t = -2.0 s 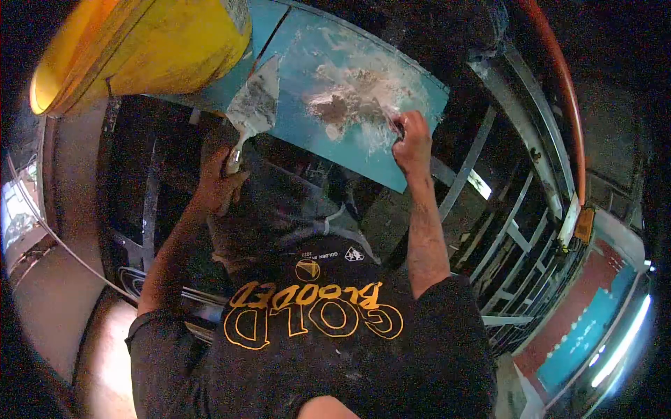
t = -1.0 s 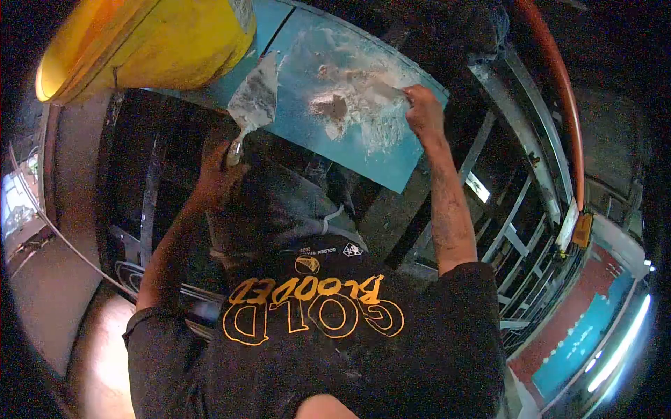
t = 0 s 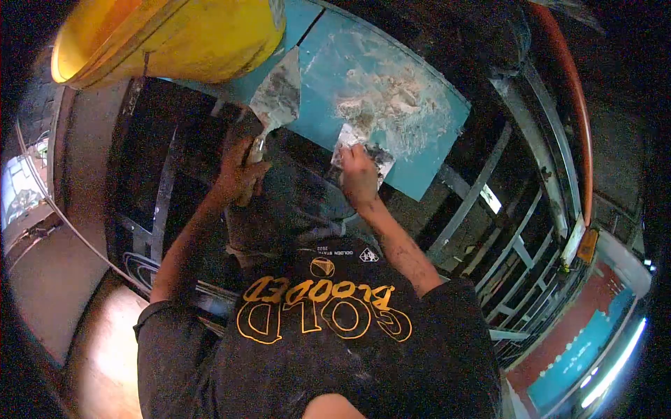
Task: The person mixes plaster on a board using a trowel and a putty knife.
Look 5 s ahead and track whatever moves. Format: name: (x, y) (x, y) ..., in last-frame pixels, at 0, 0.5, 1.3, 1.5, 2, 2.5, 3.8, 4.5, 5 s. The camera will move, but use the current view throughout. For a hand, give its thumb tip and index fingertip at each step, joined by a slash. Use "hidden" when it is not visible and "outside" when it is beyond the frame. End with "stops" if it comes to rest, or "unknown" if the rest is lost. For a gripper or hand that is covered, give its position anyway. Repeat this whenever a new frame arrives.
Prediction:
wide flat putty knife: (362, 149) (385, 107) (351, 133) (373, 122) (368, 99) (369, 106) (409, 117) (420, 90) (418, 95)
pile of pale plaster mix: (384, 103) (377, 96) (397, 98) (405, 100) (404, 98) (409, 101) (416, 98) (405, 91) (403, 88)
left hand: (265, 163)/(261, 147) (268, 163)/(262, 145) (269, 164)/(267, 149) (269, 162)/(261, 145) (269, 161)/(264, 150) (261, 154)/(255, 131) (272, 160)/(268, 144) (269, 162)/(262, 135) (269, 160)/(265, 139)
right hand: (349, 162)/(345, 154) (399, 115)/(399, 101) (331, 139)/(330, 131) (350, 107)/(353, 97) (370, 112)/(366, 104) (344, 77)/(353, 69) (395, 130)/(392, 127) (447, 92)/(443, 82) (433, 97)/(433, 84)

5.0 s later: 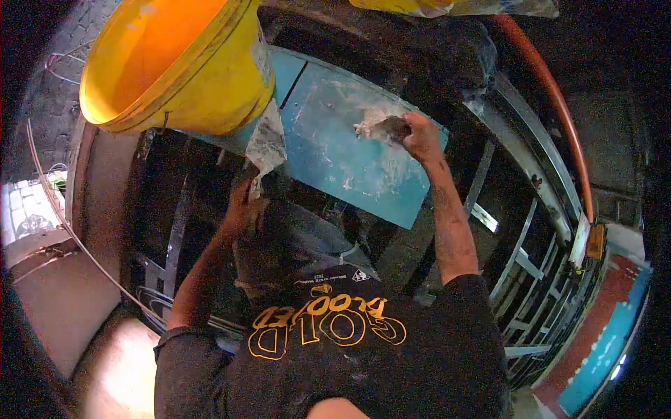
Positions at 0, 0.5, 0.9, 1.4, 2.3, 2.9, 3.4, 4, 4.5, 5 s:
pointed metal trowel: (265, 145) (265, 145) (264, 145) (265, 145) (265, 143) (269, 143) (269, 143) (268, 143) (268, 149) (314, 137)
wide flat putty knife: (390, 130) (385, 135) (388, 134) (392, 127) (395, 111) (377, 113) (384, 94) (369, 113) (381, 119) (414, 138)
pile of pale plaster mix: (375, 126) (372, 127) (375, 131) (378, 137) (377, 134) (377, 139) (380, 138) (370, 134) (376, 138) (374, 131)
left hand: (266, 201)/(262, 183) (264, 200)/(261, 183) (264, 199)/(259, 179) (264, 201)/(262, 185) (266, 197)/(260, 175) (261, 193)/(258, 176) (263, 194)/(262, 178) (266, 198)/(262, 183) (267, 195)/(260, 179) (318, 198)/(309, 184)
right hand: (403, 129)/(401, 117) (404, 139)/(398, 135) (405, 136)/(401, 133) (409, 130)/(403, 126) (408, 119)/(402, 112) (391, 120)/(387, 117) (402, 99)/(394, 87) (382, 116)/(377, 115) (401, 123)/(392, 115) (421, 131)/(428, 123)

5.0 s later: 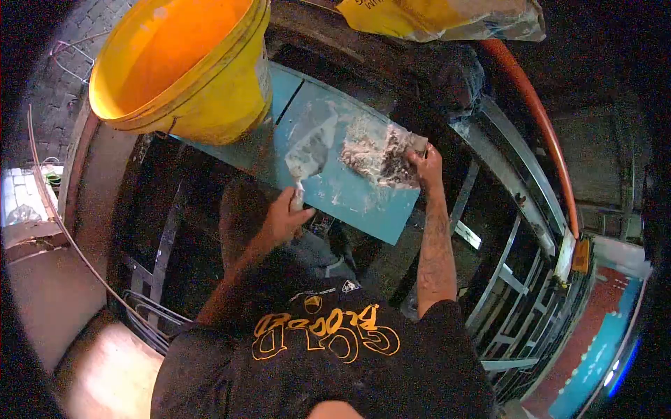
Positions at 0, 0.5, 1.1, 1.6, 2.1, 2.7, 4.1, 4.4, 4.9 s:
pointed metal trowel: (308, 153) (364, 171) (367, 166) (365, 161) (372, 163) (368, 153) (374, 163) (352, 157) (346, 142)
wide flat putty knife: (402, 157) (396, 164) (392, 161) (386, 159) (400, 148) (391, 150) (413, 146) (402, 147) (420, 166)
left hand: (309, 211)/(300, 197) (354, 223)/(346, 218) (362, 206)/(352, 197) (367, 195)/(354, 186) (364, 213)/(351, 203) (372, 198)/(357, 188) (357, 216)/(347, 201) (352, 201)/(342, 190) (341, 191)/(338, 184)
right hand: (408, 151)/(415, 144) (393, 159)/(398, 160) (384, 162)/(387, 155) (388, 164)/(391, 161) (396, 151)/(399, 142) (384, 158)/(390, 150) (414, 146)/(416, 152) (406, 146)/(408, 146) (436, 166)/(444, 159)

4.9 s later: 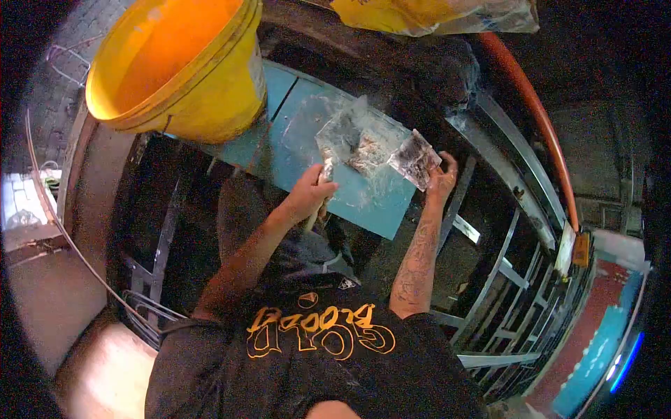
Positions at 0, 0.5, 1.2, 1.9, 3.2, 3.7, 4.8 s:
pointed metal trowel: (340, 136) (341, 147) (335, 149) (363, 156) (365, 152) (362, 148) (361, 144)
wide flat putty knife: (415, 159) (417, 142) (420, 154) (390, 155) (413, 151) (409, 155) (417, 157)
left hand: (336, 186)/(333, 179) (338, 195)/(331, 190) (331, 202)/(327, 194) (341, 214)/(336, 198) (335, 213)/(335, 196) (346, 196)/(346, 185) (340, 197)/(339, 186)
right hand: (431, 159)/(440, 152) (428, 160)/(423, 156) (417, 171)/(411, 169) (386, 171)/(390, 168) (401, 162)/(406, 156) (395, 164)/(410, 158) (399, 162)/(414, 158)

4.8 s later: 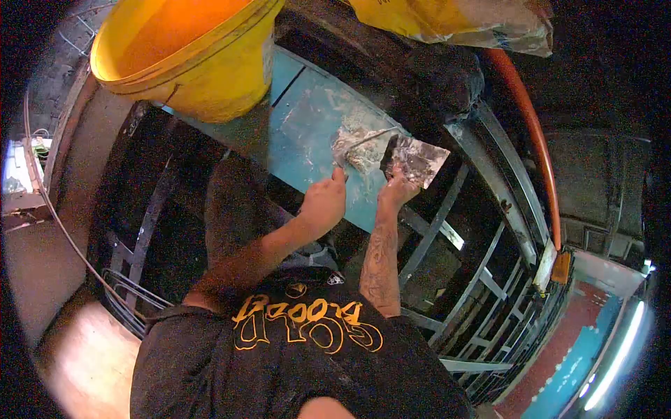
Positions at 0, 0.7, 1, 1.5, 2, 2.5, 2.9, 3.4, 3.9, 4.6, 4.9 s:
pointed metal trowel: (363, 140) (362, 144) (363, 155) (350, 134) (350, 133) (355, 134) (340, 144) (331, 144) (334, 149) (341, 146) (327, 144)
wide flat putty knife: (415, 160) (413, 162) (396, 162) (406, 163) (441, 178) (462, 103) outside hidden hidden hidden hidden
left hand: (336, 192)/(336, 180) (330, 192)/(330, 179) (325, 197)/(328, 187) (319, 172)/(322, 165) (315, 172)/(319, 161) (333, 179)/(332, 159) (315, 178)/(324, 160) (303, 175)/(323, 150) (306, 177)/(317, 160) (315, 172)/(327, 151) (302, 173)/(320, 151)
right hand: (397, 163)/(412, 161) (401, 167)/(408, 163) (387, 174)/(390, 177) (394, 176)/(402, 179) (438, 181)/(418, 167) (465, 124)/(455, 120) outside (232, 54)/(229, 53) (212, 53)/(212, 50) (213, 48)/(215, 43) (239, 52)/(242, 47)

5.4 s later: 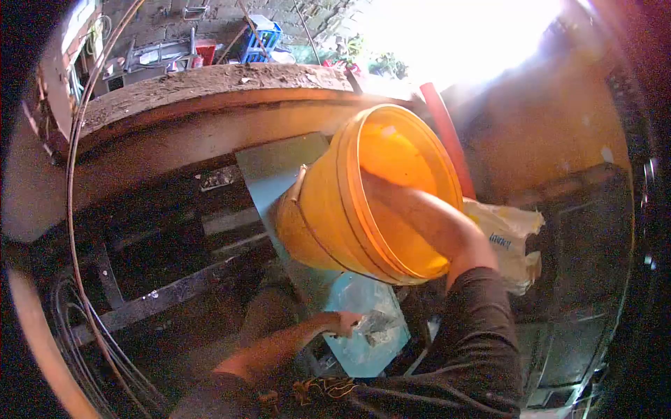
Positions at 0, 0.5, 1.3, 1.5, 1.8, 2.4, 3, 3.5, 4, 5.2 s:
pointed metal trowel: (374, 324) (377, 325) (374, 319) (375, 320) (378, 326) (383, 315) (387, 308) (383, 310) (378, 302) (400, 324)
left hand: (349, 337)/(366, 324) (348, 337)/(358, 325) (349, 333)/(354, 323) (347, 335)/(357, 323) (348, 337)/(353, 323) (358, 337)/(359, 323) (362, 334)/(362, 321) (358, 331)/(362, 318) (353, 323)/(360, 305) (389, 355)/(383, 341)
right hand: (347, 191)/(350, 187) (350, 185)/(352, 182) (348, 227)/(352, 230) (369, 229)/(373, 240) (462, 237)/(467, 247) (408, 330)/(401, 325) (435, 324)/(432, 313) (367, 196)/(357, 186) (353, 239)/(352, 241) (402, 342)/(393, 343)

